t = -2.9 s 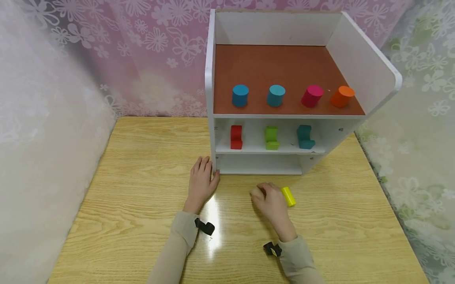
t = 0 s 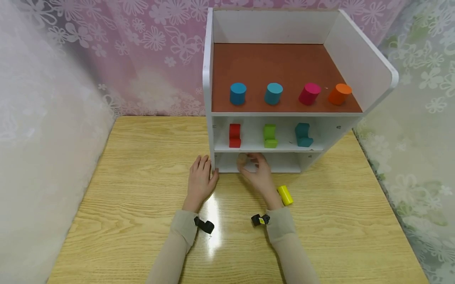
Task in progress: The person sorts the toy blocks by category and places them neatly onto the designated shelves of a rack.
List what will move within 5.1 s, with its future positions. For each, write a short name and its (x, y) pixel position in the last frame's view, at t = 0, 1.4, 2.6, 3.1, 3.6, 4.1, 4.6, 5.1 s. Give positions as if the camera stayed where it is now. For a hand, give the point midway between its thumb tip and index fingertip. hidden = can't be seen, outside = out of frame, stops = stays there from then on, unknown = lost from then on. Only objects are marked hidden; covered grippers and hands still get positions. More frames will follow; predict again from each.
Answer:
yellow cylinder block: (286, 195) (286, 195) (284, 192) (285, 193) (284, 193) (283, 187) (282, 177) (276, 166)
right hand: (249, 161) (283, 177) (286, 190) (287, 189) (286, 189) (286, 182) (287, 172) (282, 161)

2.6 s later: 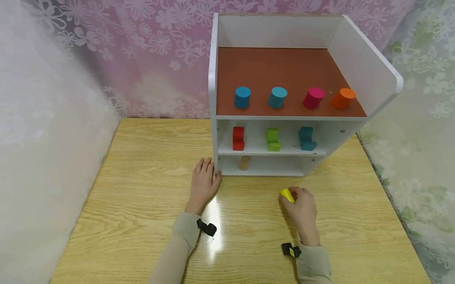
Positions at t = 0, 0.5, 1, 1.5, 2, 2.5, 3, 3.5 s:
yellow cylinder block: (287, 196) (288, 196) (287, 196) (286, 190) (285, 179) (280, 168) (275, 164) (274, 165)
right hand: (289, 193) (290, 193) (290, 192) (289, 185) (290, 175) (285, 164) (281, 161) (281, 163)

